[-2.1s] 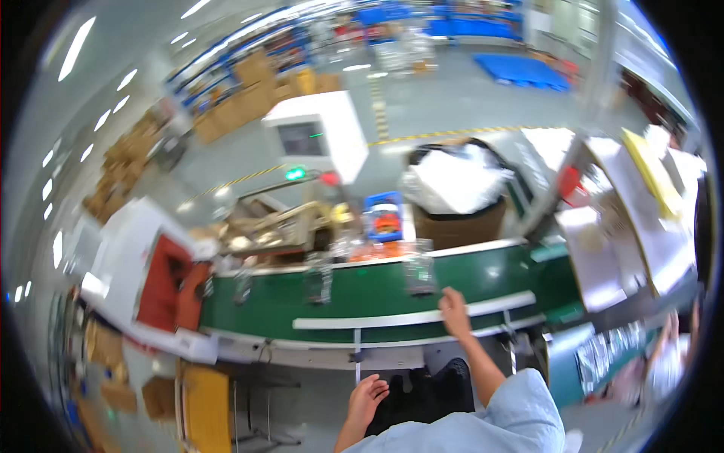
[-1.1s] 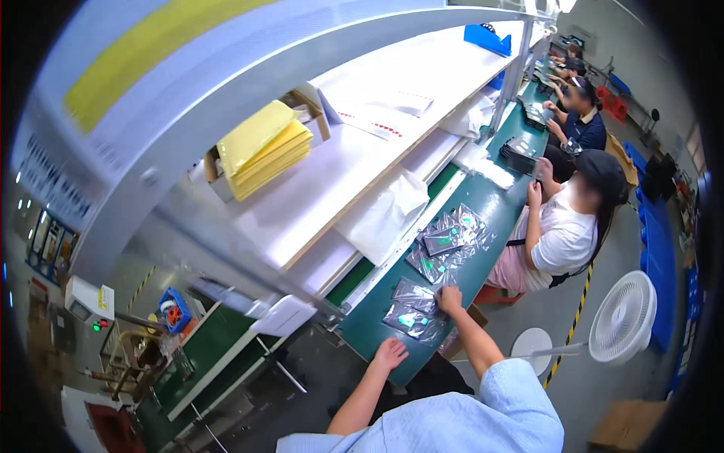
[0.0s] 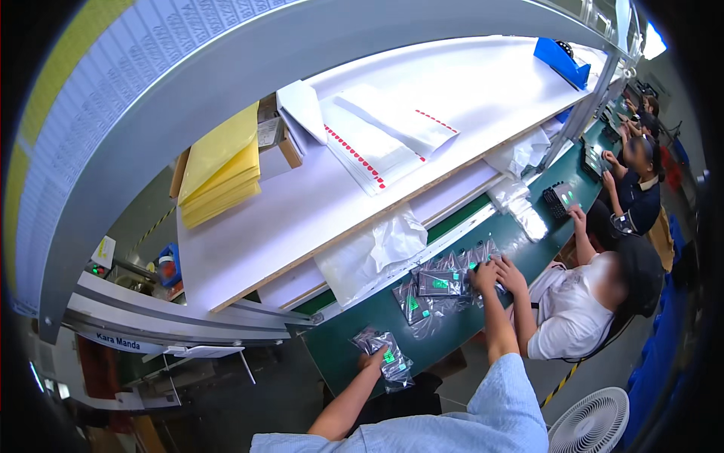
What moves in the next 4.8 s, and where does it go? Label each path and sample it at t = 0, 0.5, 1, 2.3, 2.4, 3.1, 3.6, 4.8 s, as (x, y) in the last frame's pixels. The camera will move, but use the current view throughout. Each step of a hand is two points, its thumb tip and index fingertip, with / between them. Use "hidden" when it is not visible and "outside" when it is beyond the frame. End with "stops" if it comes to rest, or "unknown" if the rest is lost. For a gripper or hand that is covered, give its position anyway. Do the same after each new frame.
bunch of bagged black devices: (385, 356) (372, 339) (368, 332) (279, 446) (267, 452) (213, 441) (188, 416) (143, 372)
bagged black device: hidden hidden hidden hidden hidden hidden (138, 409) (130, 322)
left hand: (385, 345)/(368, 351) (361, 328)/(353, 329) (365, 328)/(361, 327) (298, 448)/(300, 428) (290, 452)/(293, 434) (243, 448)/(245, 436) (215, 423)/(217, 413) (167, 384)/(170, 377)
right hand: (471, 273)/(483, 266) (407, 309)/(413, 299) (386, 321)/(397, 312) (297, 433)/(300, 422) (280, 423)/(284, 417) (202, 404)/(208, 400) (177, 380)/(182, 379) (170, 320)/(177, 320)

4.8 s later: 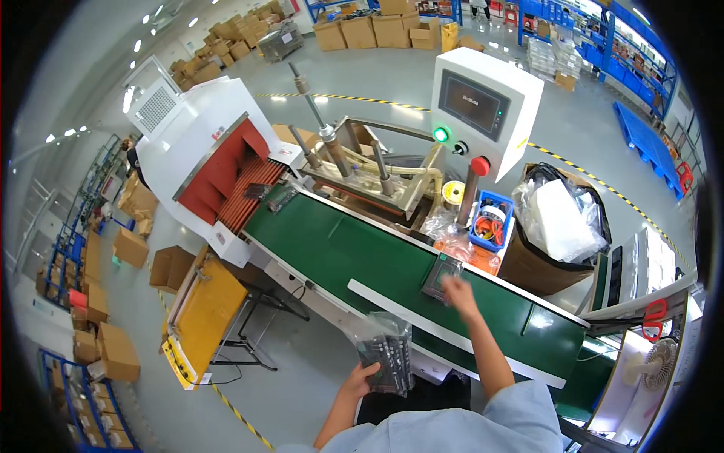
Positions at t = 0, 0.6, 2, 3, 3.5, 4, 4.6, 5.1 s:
bunch of bagged black devices: (387, 356) (369, 346) (370, 333) (377, 320) (398, 343) (414, 349) (428, 356) (553, 333)
bagged black device: (442, 277) (297, 204) stops
bagged black device: hidden (394, 328) (449, 283) (373, 243) stops
bagged black device: hidden hidden hidden (509, 332) (511, 307) (475, 292) stops
left hand: (378, 364)/(384, 351) (364, 352)/(367, 341) (360, 335)/(371, 327) (372, 323)/(387, 314) (390, 341)/(403, 338) (407, 352)/(413, 350) (415, 353)/(428, 353) (416, 363)/(426, 363)
right hand: (444, 283)/(446, 286) (405, 324)/(401, 321) (453, 278)/(453, 276) (524, 316)/(521, 317) (527, 294)/(527, 298) (448, 326)/(442, 323) (452, 346)/(447, 344) (573, 320)/(570, 321)

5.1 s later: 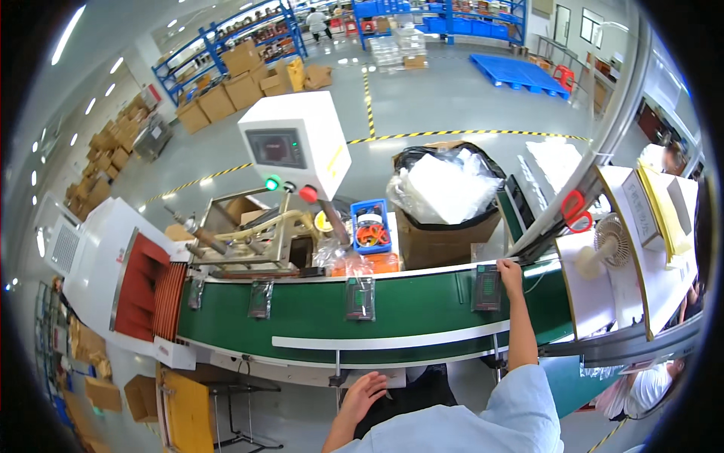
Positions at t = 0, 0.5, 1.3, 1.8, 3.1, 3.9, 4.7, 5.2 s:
bunch of bagged black devices: (486, 285) (464, 279) hidden hidden hidden hidden hidden hidden
bunch of bagged black devices: hidden hidden (602, 356) (592, 352) (605, 354) (590, 393) hidden hidden
left hand: (366, 379)/(377, 375) (365, 389)/(376, 387) (509, 405)/(510, 404) (566, 344)/(556, 344) (592, 353)/(585, 351) (572, 384)/(575, 385) outside outside
right hand: (498, 264)/(497, 266) (481, 268)/(485, 266) (563, 397)/(566, 391) (596, 339)/(606, 333) (604, 348)/(602, 349) (590, 382)/(582, 381) outside unknown

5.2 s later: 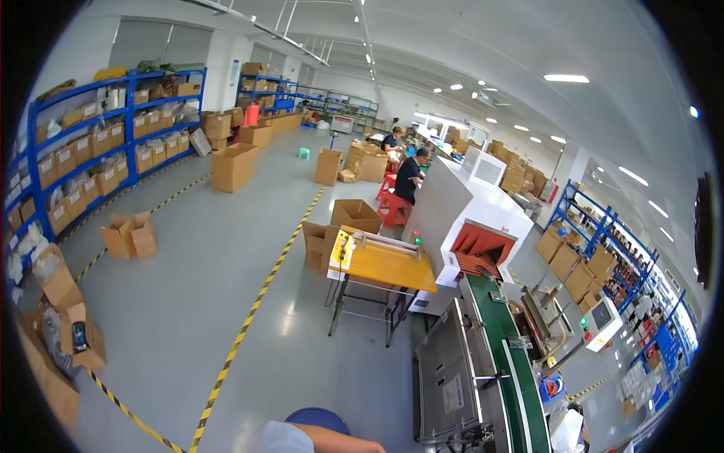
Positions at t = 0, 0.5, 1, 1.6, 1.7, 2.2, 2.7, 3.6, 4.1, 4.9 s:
bunch of bagged black devices: hidden outside (421, 425) (466, 397) (472, 393) (492, 372) (508, 359) (502, 355) (509, 356) (526, 374)
bagged black device: hidden hidden hidden (532, 385) (529, 387) (530, 367) (548, 283) stops
bagged black device: hidden hidden hidden hidden hidden hidden hidden (556, 352) (572, 303) (572, 303)
left hand: outside outside (378, 436)/(378, 438) (446, 400)/(440, 405) (452, 397)/(448, 402) (467, 380)/(471, 384) (474, 375)/(476, 380) (481, 362)/(483, 368) (489, 368)/(490, 371) (501, 388)/(502, 390)
right hand: (414, 338)/(414, 339) (461, 435)/(454, 438) (443, 425)/(440, 425) (537, 398)/(532, 402) (533, 400)/(529, 403) (528, 380)/(525, 385) (517, 369)/(513, 371) (529, 400)/(527, 402) (517, 377)/(514, 377) (529, 390)/(524, 392)

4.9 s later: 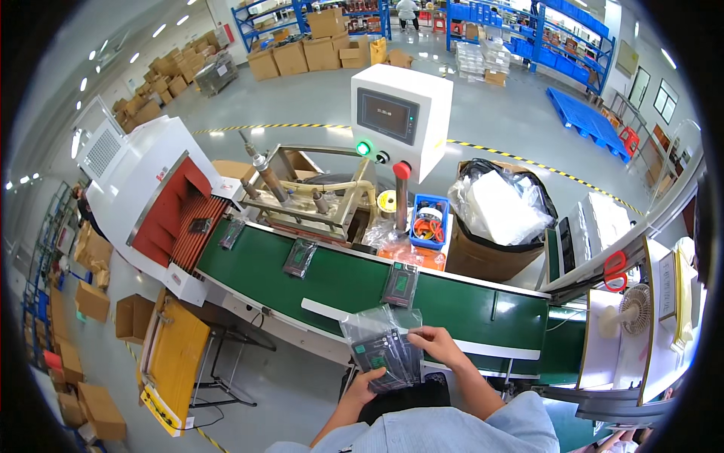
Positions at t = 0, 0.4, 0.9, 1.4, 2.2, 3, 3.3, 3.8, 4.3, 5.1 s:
bunch of bagged black devices: (385, 352) (366, 336) (338, 357) (343, 354) (358, 358) (353, 333) (330, 346) (352, 361) (375, 361) (347, 349)
bagged black device: hidden (417, 377) (448, 297) (396, 302) stops
bagged black device: hidden hidden hidden hidden (390, 353) (424, 376) (500, 314) (463, 296) (423, 298) (423, 298)
left hand: (382, 371)/(386, 359) (368, 356)/(374, 346) (337, 370)/(343, 361) (342, 369)/(350, 359) (359, 369)/(366, 359) (358, 343)/(366, 329) (331, 357)/(346, 339) (356, 373)/(365, 356) (373, 373)/(374, 359) (349, 360)/(364, 345)
right hand: (416, 332)/(412, 330) (421, 346)/(419, 345) (463, 278)/(464, 281) (392, 312)/(389, 314) (414, 322)/(411, 324) (431, 349)/(429, 345) (511, 295)/(509, 295) (471, 278)/(478, 278) (396, 348)/(392, 352) (500, 303)/(496, 304)

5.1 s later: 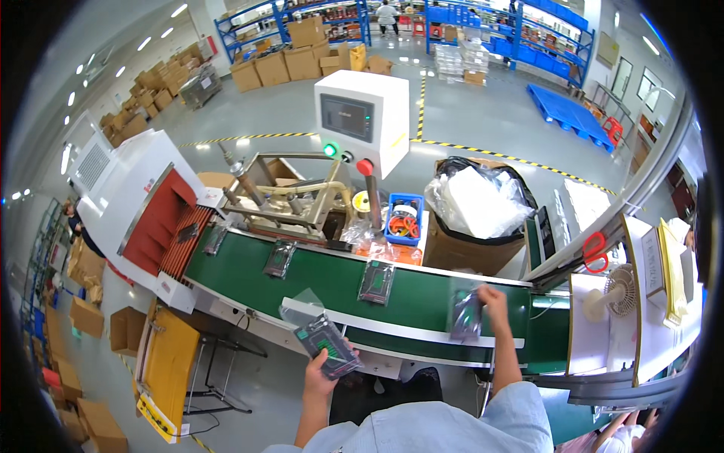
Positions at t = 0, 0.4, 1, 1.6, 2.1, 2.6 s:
bunch of bagged black devices: (325, 342) (349, 357) (388, 360) (394, 364) (429, 338) (491, 301)
bagged black device: (466, 313) (485, 294) stops
left hand: (327, 352)/(341, 338) (348, 368)/(362, 354) (388, 375)/(393, 366) (388, 381)/(390, 372) (386, 370)/(387, 356) (276, 359)/(270, 348)
right hand: (479, 294)/(475, 295) (496, 279)/(496, 280) (416, 337)/(408, 333) (418, 316)/(416, 306) (453, 321)/(449, 321) (508, 283)/(507, 284)

